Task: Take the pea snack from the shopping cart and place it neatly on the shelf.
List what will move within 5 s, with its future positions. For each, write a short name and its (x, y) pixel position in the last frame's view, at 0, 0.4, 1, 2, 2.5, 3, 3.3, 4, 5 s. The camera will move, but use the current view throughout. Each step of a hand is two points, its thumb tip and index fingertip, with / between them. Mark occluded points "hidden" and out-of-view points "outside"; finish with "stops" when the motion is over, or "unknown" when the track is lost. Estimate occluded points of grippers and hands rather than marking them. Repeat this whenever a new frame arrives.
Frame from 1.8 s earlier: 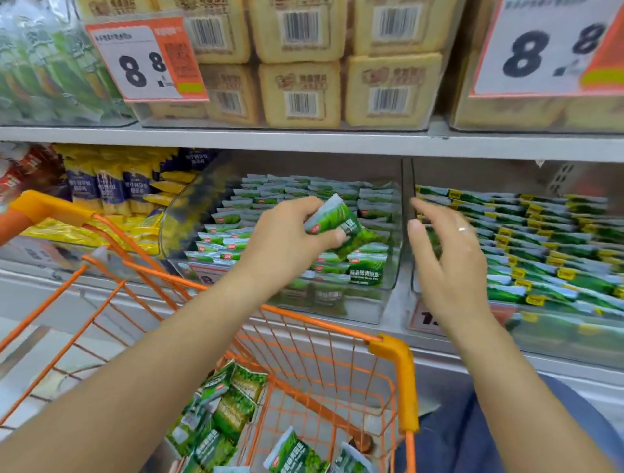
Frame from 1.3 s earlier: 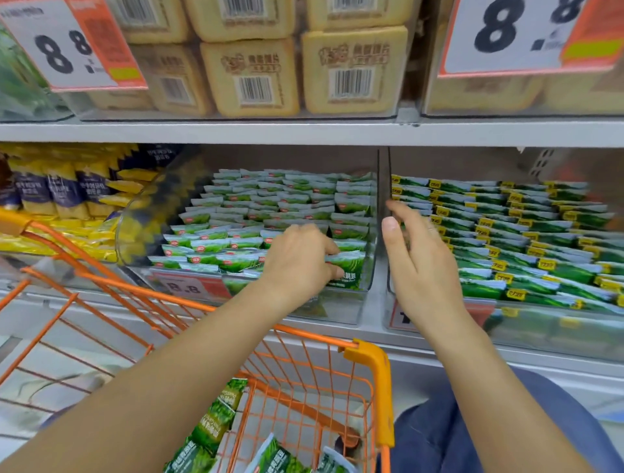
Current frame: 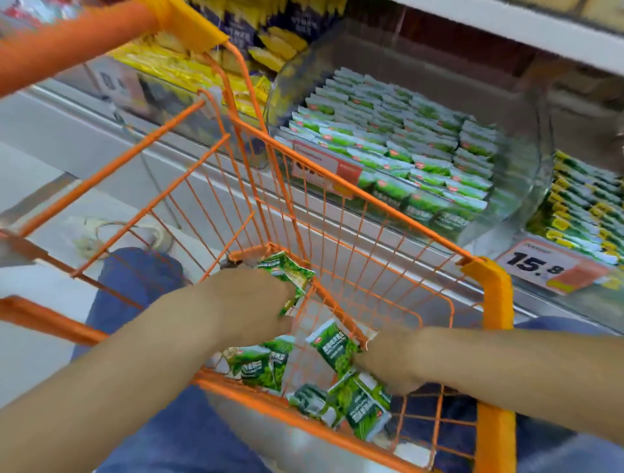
green pea snack packet with red logo: (374, 388) (377, 391) (383, 396) (406, 225) (500, 149) (471, 210) (459, 222) (463, 218) (463, 218)
left hand: (302, 309)/(299, 289) (301, 313)/(293, 289) (297, 316)/(291, 290) (396, 202)/(389, 206) (490, 149)/(486, 144) (458, 207)/(463, 198) (454, 209)/(462, 211) (479, 195)/(469, 194) (467, 143)/(461, 149)

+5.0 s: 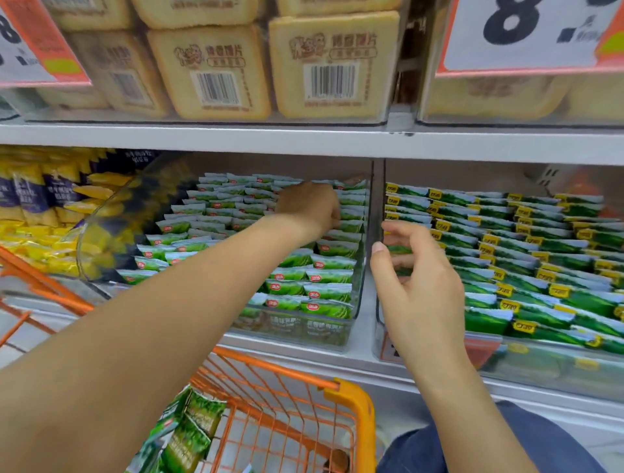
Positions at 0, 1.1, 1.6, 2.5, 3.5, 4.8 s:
green pea snack packet with red logo: outside outside outside (191, 466) (318, 196) (347, 226)
left hand: (333, 214)/(333, 219) (348, 230)/(346, 232) outside/(205, 452) (130, 441)/(143, 400) (319, 192)/(306, 184) (320, 225)/(335, 225)
right hand: (377, 243)/(378, 222) (377, 243)/(378, 221) (190, 422)/(195, 407) outside/(143, 452) (384, 210)/(381, 213) (382, 210)/(376, 212)

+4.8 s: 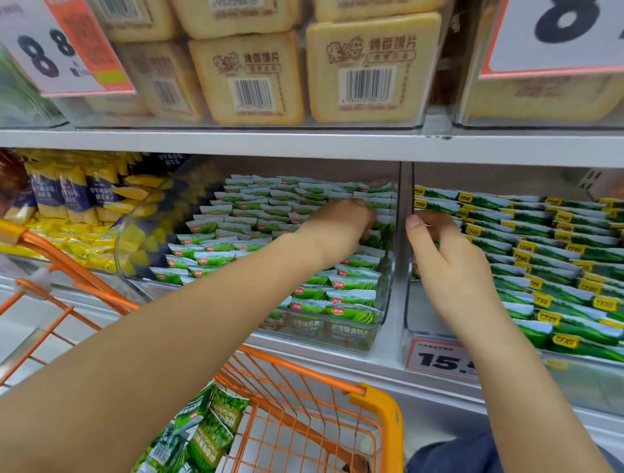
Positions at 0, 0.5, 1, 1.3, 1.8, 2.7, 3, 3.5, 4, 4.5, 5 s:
green pea snack packet with yellow logo: (206, 445) (206, 445) (206, 445) (206, 445) (206, 445) outside (180, 368) (484, 324) (434, 255) (429, 269) hidden
left hand: (345, 228)/(360, 228) (365, 231)/(369, 233) (373, 220)/(370, 205) (380, 257)/(373, 226) (150, 464)/(180, 435) (113, 445)/(117, 434) (180, 400)/(183, 407) (407, 287)/(385, 225) (384, 297)/(362, 254) (383, 297)/(368, 265) (266, 296)/(281, 260)
right hand: (411, 214)/(404, 216) (413, 215)/(404, 222) (414, 213)/(405, 214) (414, 217)/(410, 217) (183, 435)/(194, 409) outside/(195, 453) (169, 410)/(158, 300) (459, 338)/(483, 345) (426, 250)/(446, 225) (426, 267)/(436, 249) (352, 275)/(378, 303)

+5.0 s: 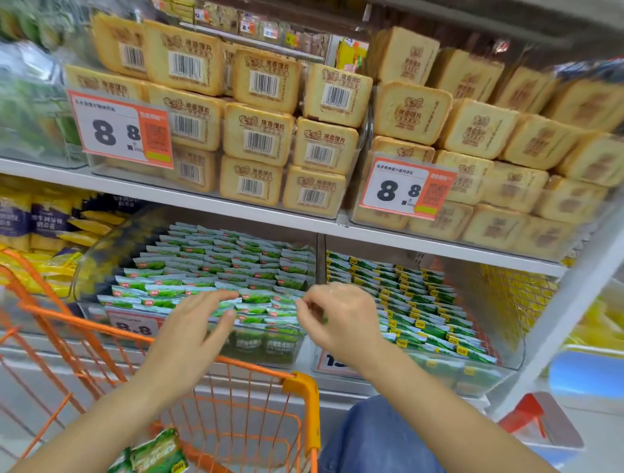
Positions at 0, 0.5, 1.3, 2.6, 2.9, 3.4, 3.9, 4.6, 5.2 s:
green pea snack packet with yellow logo: (159, 455) (152, 465) (118, 446) (345, 298) (337, 305) (336, 315) (321, 331) hidden hidden
green pea snack packet with red logo: outside outside outside outside outside outside outside outside (171, 409)
left hand: (238, 308)/(244, 287) (67, 471)/(72, 462) (72, 456)/(102, 401) (302, 319)/(286, 295) (301, 320)/(285, 301) (299, 317)/(290, 298) (101, 439)/(108, 432) outside/(72, 459) (185, 401)/(146, 415)
right hand: (298, 292)/(309, 312) (159, 457)/(166, 438) (101, 464)/(105, 465) (353, 291)/(358, 284) (339, 294)/(345, 291) (333, 294)/(339, 288) (164, 414)/(168, 412) outside (164, 395)/(164, 389)

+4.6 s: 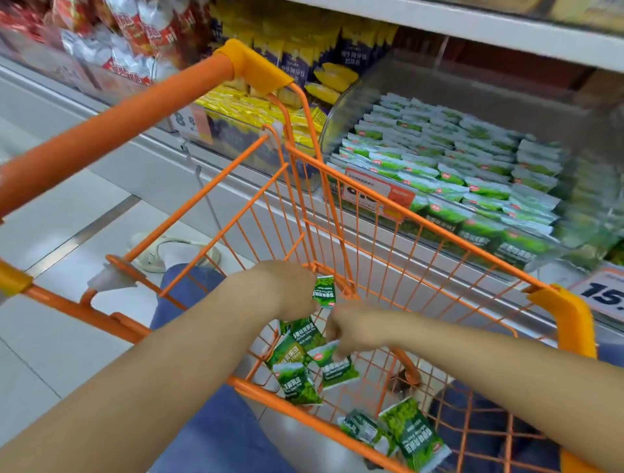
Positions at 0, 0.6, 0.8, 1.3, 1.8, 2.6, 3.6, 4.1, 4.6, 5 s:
green pea snack packet with red logo: (334, 366) (438, 271) (541, 240) (456, 155) (412, 84) (402, 83) (402, 83) (402, 83) (402, 83) hidden
green pea snack packet with red logo: (296, 383) (296, 383) (296, 383) (296, 383) (296, 383) (296, 383) (339, 276) (379, 228) (411, 114) (408, 80)
left hand: (322, 300)/(309, 280) (461, 269)/(395, 269) (558, 240)/(493, 248) (420, 160)/(402, 141) (359, 171)/(351, 170) (350, 186)/(346, 168) (333, 255)/(320, 259) (382, 243)/(365, 241) (356, 164)/(340, 164) (346, 165)/(341, 169)
right hand: (330, 360)/(331, 342) (435, 256)/(438, 251) (530, 232)/(524, 214) (455, 158)/(461, 162) (412, 82)/(419, 98) (389, 135)/(386, 138) (350, 265)/(355, 277) (383, 207)/(380, 216) (409, 99)/(416, 107) (404, 69)/(415, 76)

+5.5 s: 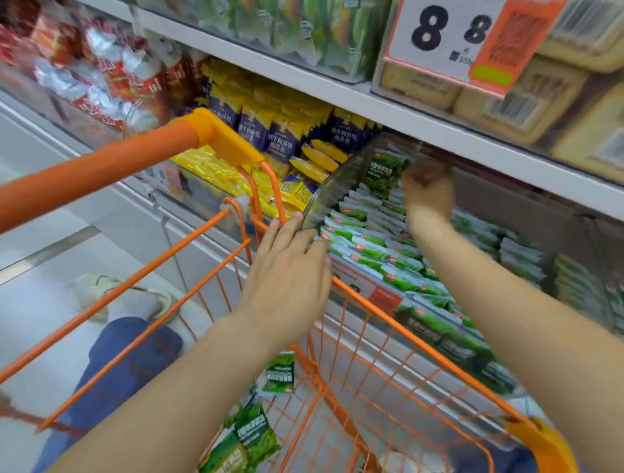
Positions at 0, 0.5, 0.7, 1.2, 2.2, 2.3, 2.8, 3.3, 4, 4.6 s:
green pea snack packet with red logo: (280, 373) (280, 373) (274, 380) (286, 391) (379, 294) (379, 271) (391, 179) (383, 172) (379, 177) (375, 185)
left hand: (325, 256)/(323, 247) (219, 388)/(227, 369) (246, 402)/(240, 382) (275, 421)/(278, 355) (390, 296)/(389, 307) (394, 274)/(367, 283) (339, 263)/(330, 232) (335, 262)/(326, 241) (338, 259)/(330, 231) (208, 402)/(220, 374)
right hand: (410, 169)/(410, 176) (280, 411)/(282, 382) (288, 399)/(269, 354) (271, 392)/(272, 387) (396, 287)/(374, 276) (379, 274)/(377, 265) (389, 171)/(399, 179) (381, 166)/(393, 176) (389, 174)/(418, 167) (262, 411)/(240, 385)

